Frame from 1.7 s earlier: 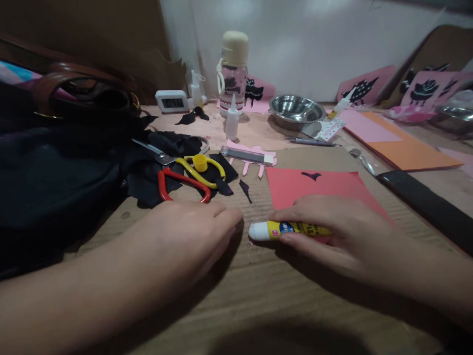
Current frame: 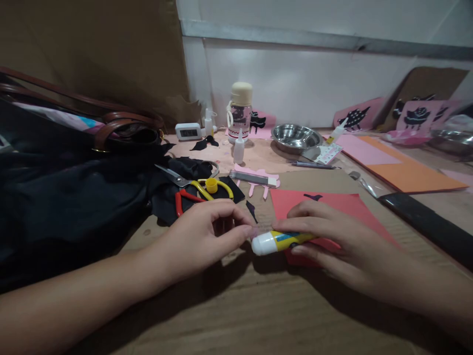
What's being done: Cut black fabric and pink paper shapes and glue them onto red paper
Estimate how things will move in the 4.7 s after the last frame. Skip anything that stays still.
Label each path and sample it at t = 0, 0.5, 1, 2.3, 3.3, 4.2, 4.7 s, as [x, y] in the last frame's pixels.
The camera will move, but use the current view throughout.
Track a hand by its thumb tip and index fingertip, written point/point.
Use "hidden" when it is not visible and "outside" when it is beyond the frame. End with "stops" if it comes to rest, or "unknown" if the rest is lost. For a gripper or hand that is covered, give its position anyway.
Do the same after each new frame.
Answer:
yellow glue stick: [283, 240] [317, 190] [310, 195] [271, 238] [266, 234] [268, 243] [267, 245]
pink-backed black fabric petal: [259, 230] [252, 235] [244, 236] hidden hidden hidden hidden
left hand: [255, 229]/[252, 236] [250, 226]/[249, 238] [241, 228]/[241, 233] [283, 245]/[280, 225] [287, 259]/[268, 228] [310, 282]/[274, 239] [313, 286]/[270, 240]
right hand: [294, 246]/[270, 233] [324, 186]/[305, 204] [312, 190]/[298, 203] [295, 254]/[259, 273] [286, 247]/[276, 245] [286, 267]/[285, 254] [271, 269]/[275, 250]

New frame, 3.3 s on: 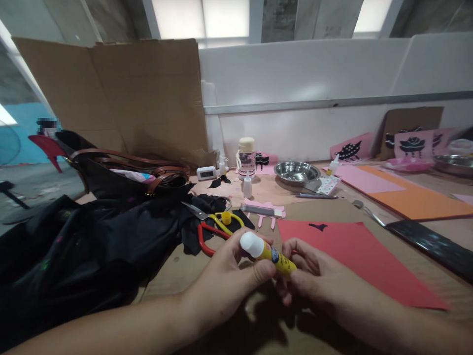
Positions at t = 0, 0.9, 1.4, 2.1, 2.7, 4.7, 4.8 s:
yellow glue stick: [269, 254] [270, 260] [270, 264] [212, 202] [225, 209] [233, 229] [241, 225]
yellow glue stick cap: [226, 217] [226, 217] [226, 217] [237, 207] [248, 198] [234, 215] [244, 218]
left hand: [279, 266]/[270, 249] [286, 273]/[273, 257] [289, 276]/[271, 259] [219, 197]/[221, 207] [232, 207]/[233, 211] [247, 223]/[247, 214] [250, 226]/[248, 216]
right hand: [285, 265]/[281, 268] [286, 281]/[289, 276] [277, 286]/[281, 273] [232, 230]/[217, 223] [243, 197]/[247, 198] [225, 262]/[223, 198] [232, 233]/[227, 205]

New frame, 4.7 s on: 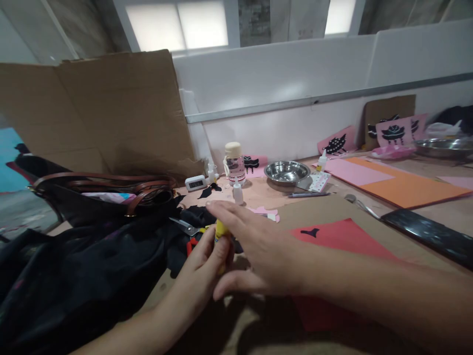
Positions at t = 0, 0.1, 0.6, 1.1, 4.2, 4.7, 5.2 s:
yellow glue stick: [220, 245] [228, 240] [266, 176] [273, 189] stops
yellow glue stick cap: [221, 228] [232, 231] [274, 162] [271, 179] stops
metal tweezers: [368, 209] [368, 209] [368, 209] [368, 209] [261, 284] [261, 279] [261, 275]
left hand: [233, 237]/[236, 225] [237, 240]/[237, 227] [235, 242]/[230, 218] [239, 249]/[240, 233] [242, 270]/[248, 272] [242, 269]/[248, 272] [241, 268]/[250, 269]
right hand: [210, 287]/[204, 213] [216, 252]/[210, 219] [261, 174]/[262, 164] [266, 187]/[265, 180] [277, 288]/[269, 296] unknown

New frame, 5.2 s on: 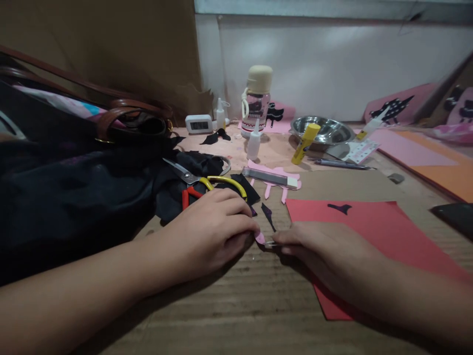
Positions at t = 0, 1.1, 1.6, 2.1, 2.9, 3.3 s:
pink-backed black fabric petal: [260, 238] [259, 212] [264, 220] [278, 250] [287, 286] [285, 275]
red paper sheet: [366, 251] [368, 272] [318, 294] [317, 315] stops
metal tweezers: [273, 244] [341, 209] [314, 327] [317, 270] [322, 195] [322, 195]
left hand: [251, 233]/[261, 235] [252, 210]/[249, 215] [255, 219]/[254, 226] [268, 251]/[263, 256] [278, 281]/[267, 286] [261, 267]/[268, 270]
right hand: [282, 247]/[275, 254] [363, 254]/[336, 236] [324, 327]/[289, 288] unknown

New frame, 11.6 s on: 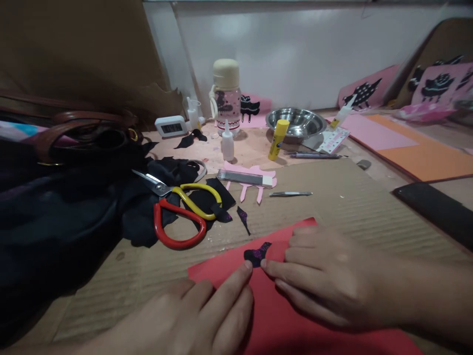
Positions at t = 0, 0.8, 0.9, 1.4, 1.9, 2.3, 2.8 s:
metal tweezers: [291, 194] [291, 194] [291, 194] [291, 194] [291, 194] [278, 195] [286, 172]
left hand: [223, 310]/[248, 292] [227, 325]/[253, 292] [248, 325]/[255, 291] [251, 318]/[246, 279] [252, 311]/[249, 303] [237, 263]/[242, 262] [242, 177]/[242, 172]
right hand: [281, 281]/[265, 275] [277, 281]/[277, 282] [278, 286]/[282, 287] [277, 284]/[287, 289] [273, 279]/[282, 282] [288, 198]/[297, 200] [299, 169]/[299, 177]

